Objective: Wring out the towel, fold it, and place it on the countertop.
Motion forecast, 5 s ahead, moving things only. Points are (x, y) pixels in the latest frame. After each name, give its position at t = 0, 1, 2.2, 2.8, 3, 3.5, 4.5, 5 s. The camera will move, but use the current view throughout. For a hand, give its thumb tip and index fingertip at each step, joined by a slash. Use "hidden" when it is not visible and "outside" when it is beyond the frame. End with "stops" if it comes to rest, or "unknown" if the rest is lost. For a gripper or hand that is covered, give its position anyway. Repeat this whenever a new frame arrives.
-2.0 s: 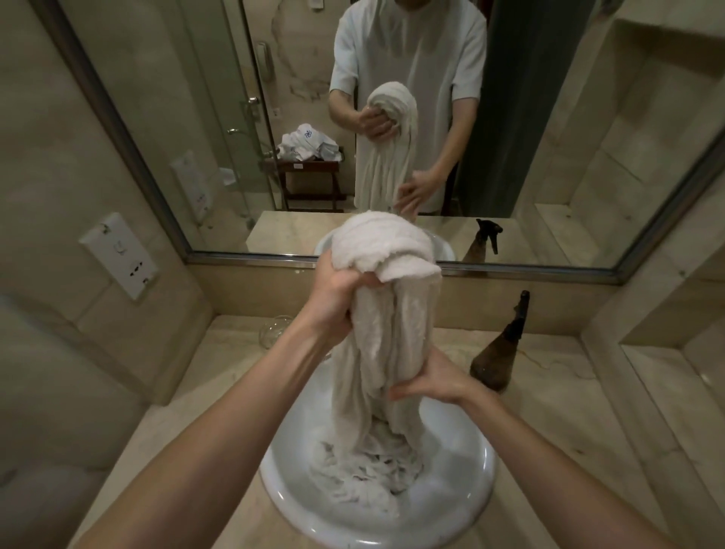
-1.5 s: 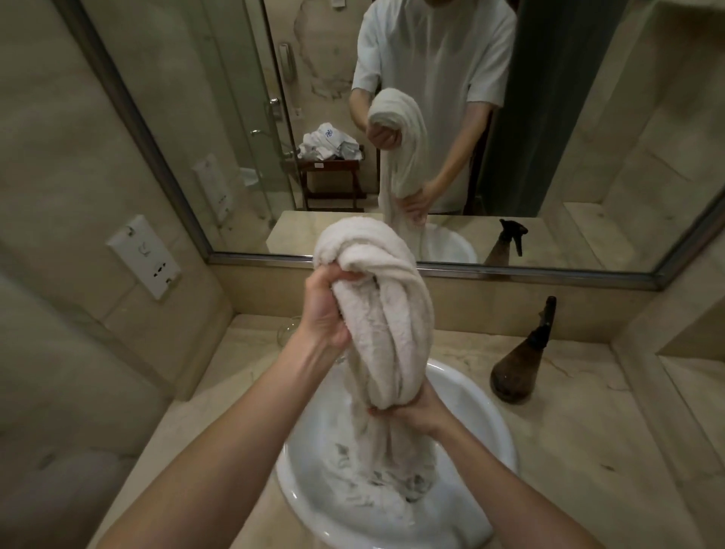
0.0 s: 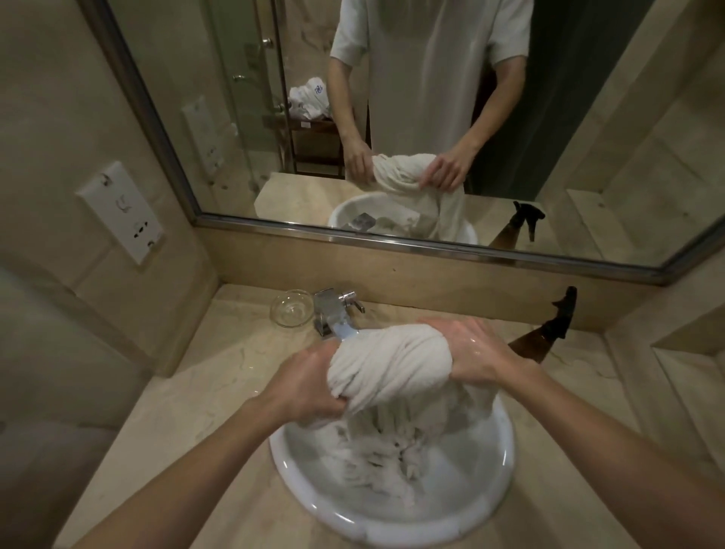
large wet white towel: (394, 364) (400, 398) (399, 414) (388, 385) (390, 380) (415, 345) (412, 346) (408, 329)
left hand: (348, 402)/(351, 351) (330, 414)/(343, 379) (345, 421)/(363, 449) (338, 413)/(351, 353) (336, 392)/(348, 339) (373, 333)/(365, 273) (364, 354)/(359, 297) (323, 360)/(317, 352)
right hand: (420, 363)/(413, 326) (432, 405)/(436, 387) (436, 394)/(437, 369) (424, 414)/(418, 370) (421, 424)/(424, 409) (434, 392)/(417, 363) (421, 404)/(410, 357) (448, 370)/(448, 348)

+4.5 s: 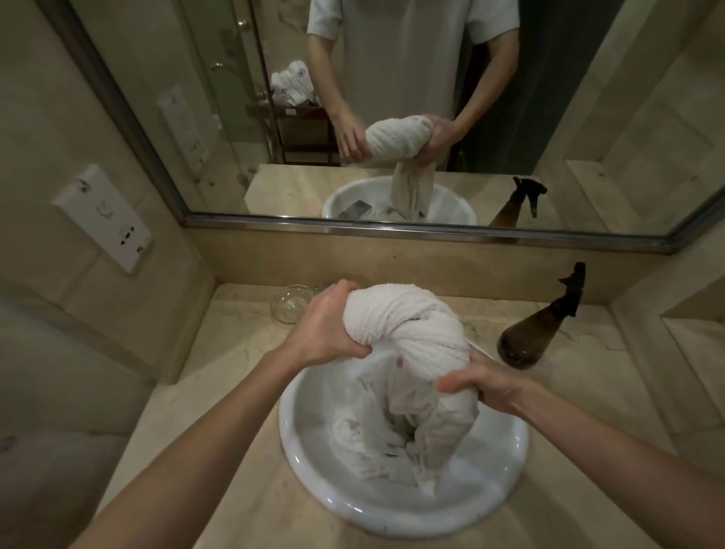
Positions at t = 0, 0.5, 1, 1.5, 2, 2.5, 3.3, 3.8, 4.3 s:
large wet white towel: (419, 337) (416, 322) (391, 341) (426, 340) (433, 336) (427, 343) (433, 346) (440, 302) (412, 339)
left hand: (370, 349)/(361, 291) (329, 362)/(323, 353) (333, 394)/(383, 397) (339, 443)/(387, 341) (366, 364)/(367, 312) (396, 344)/(372, 301) (404, 350)/(379, 308) (424, 396)/(415, 345) (460, 380)/(443, 340)
right hand: (434, 397)/(418, 348) (460, 361)/(458, 338) (428, 363)/(426, 314) (471, 367)/(464, 332) (474, 388)/(480, 375) (425, 382)/(412, 369) (425, 372)/(423, 379) (452, 338)/(441, 317) (428, 375)/(416, 309)

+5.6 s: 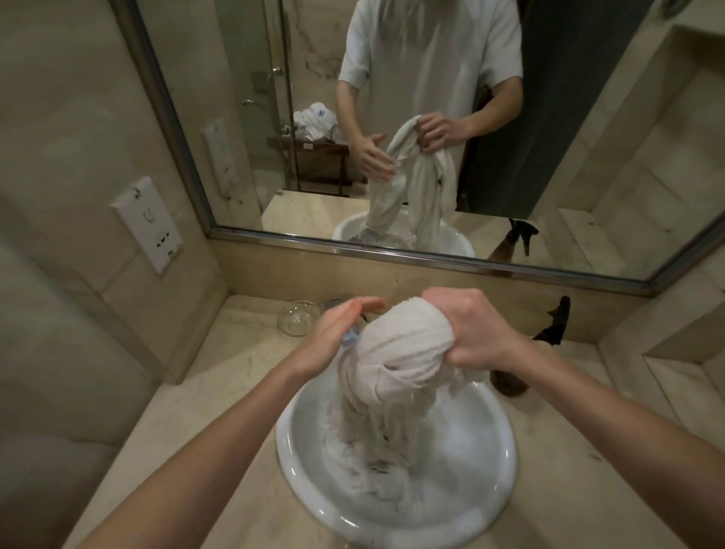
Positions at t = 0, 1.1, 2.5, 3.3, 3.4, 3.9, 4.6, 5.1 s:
large wet white towel: (397, 357) (421, 380) (412, 371) (412, 353) (413, 355) (426, 363) (403, 358) (399, 378)
left hand: (364, 297)/(382, 316) (422, 390)/(443, 422) (392, 351)/(376, 335) (402, 360)/(381, 313) (401, 383)/(404, 300) (413, 383)/(415, 353) (381, 388)/(384, 345) (393, 307)/(425, 364)
right hand: (427, 332)/(431, 326) (451, 295)/(463, 294) (428, 401)/(410, 398) (445, 396)/(411, 374) (453, 390)/(436, 376) (435, 386)/(425, 339) (433, 389)/(425, 351) (419, 331)/(423, 319)

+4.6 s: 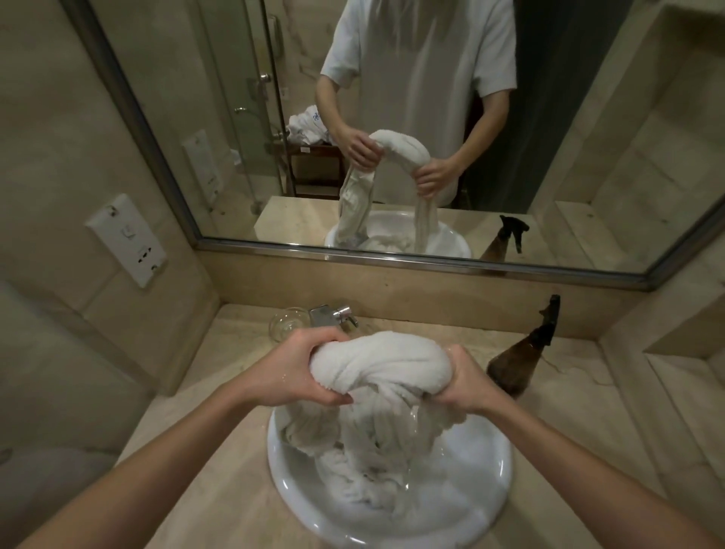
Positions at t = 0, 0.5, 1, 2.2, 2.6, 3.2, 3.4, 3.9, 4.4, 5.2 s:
large wet white towel: (379, 368) (367, 391) (388, 394) (401, 350) (393, 347) (380, 356) (380, 369) (385, 363) (411, 362) (383, 388)
left hand: (353, 400)/(357, 356) (354, 320)/(395, 375) (405, 425)/(441, 420) (384, 362)/(376, 327) (381, 347)/(365, 325) (363, 393)/(371, 356) (411, 355)/(404, 343) (418, 359)/(420, 350) (435, 395)/(429, 321) (415, 388)/(427, 371)
right hand: (411, 398)/(404, 359) (391, 341)/(393, 329) (427, 343)/(411, 317) (411, 389)/(396, 370) (397, 384)/(390, 366) (430, 365)/(422, 332) (426, 361)/(414, 327) (446, 342)/(426, 311) (411, 337)/(423, 304) (450, 411)/(404, 326)

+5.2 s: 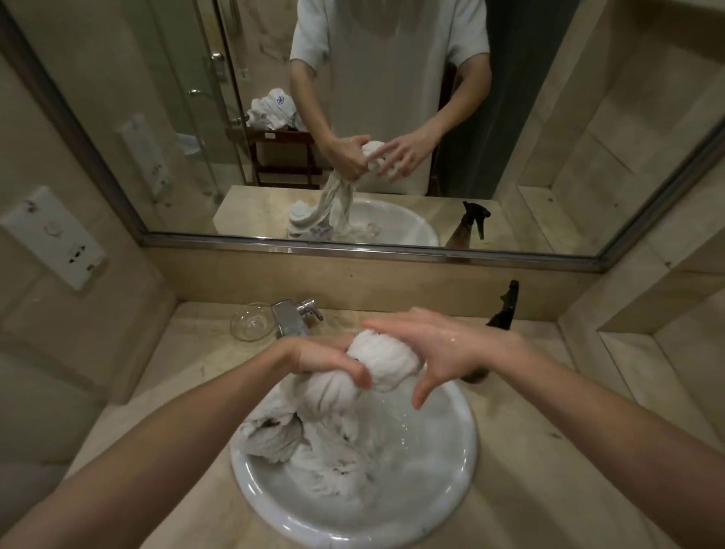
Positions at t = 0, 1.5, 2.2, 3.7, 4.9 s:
large wet white towel: (340, 385) (362, 346) (321, 379) (356, 335) (302, 373)
left hand: (372, 384)/(386, 365) (348, 359)/(347, 330) (353, 371)/(359, 355) (368, 353)/(362, 301) (320, 343)/(320, 310)
right hand: (409, 404)/(362, 320) (367, 386)/(353, 367) (365, 388)/(355, 308) (379, 365)/(375, 342) (314, 348)/(310, 283)

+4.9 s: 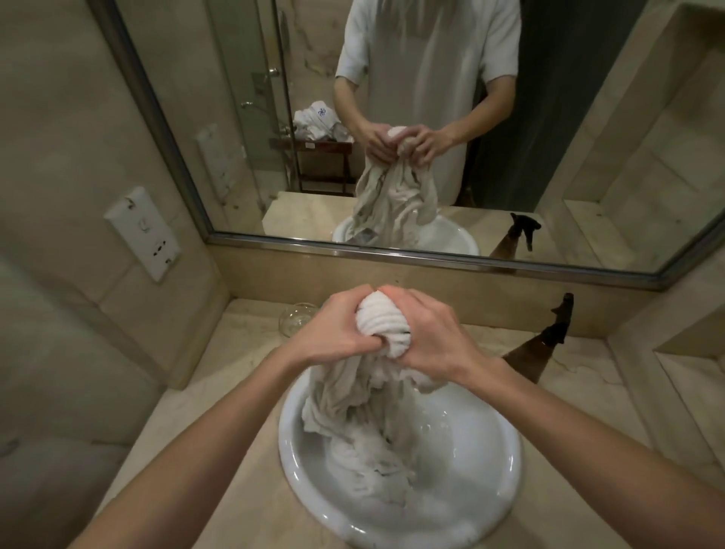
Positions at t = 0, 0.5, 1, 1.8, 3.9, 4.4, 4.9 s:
large wet white towel: (368, 368) (386, 340) (397, 359) (398, 342) (379, 350) (414, 369) (458, 345)
left hand: (387, 341)/(386, 310) (370, 384)/(377, 344) (422, 336)/(413, 303) (372, 305)/(406, 339) (339, 336)/(346, 354) (380, 407)/(386, 277) (398, 280)/(395, 237)
right hand: (379, 346)/(378, 283) (414, 310)/(423, 268) (409, 347)/(412, 276) (426, 317)/(420, 263) (405, 297)/(429, 264) (420, 352)/(426, 318) (454, 324)/(434, 305)

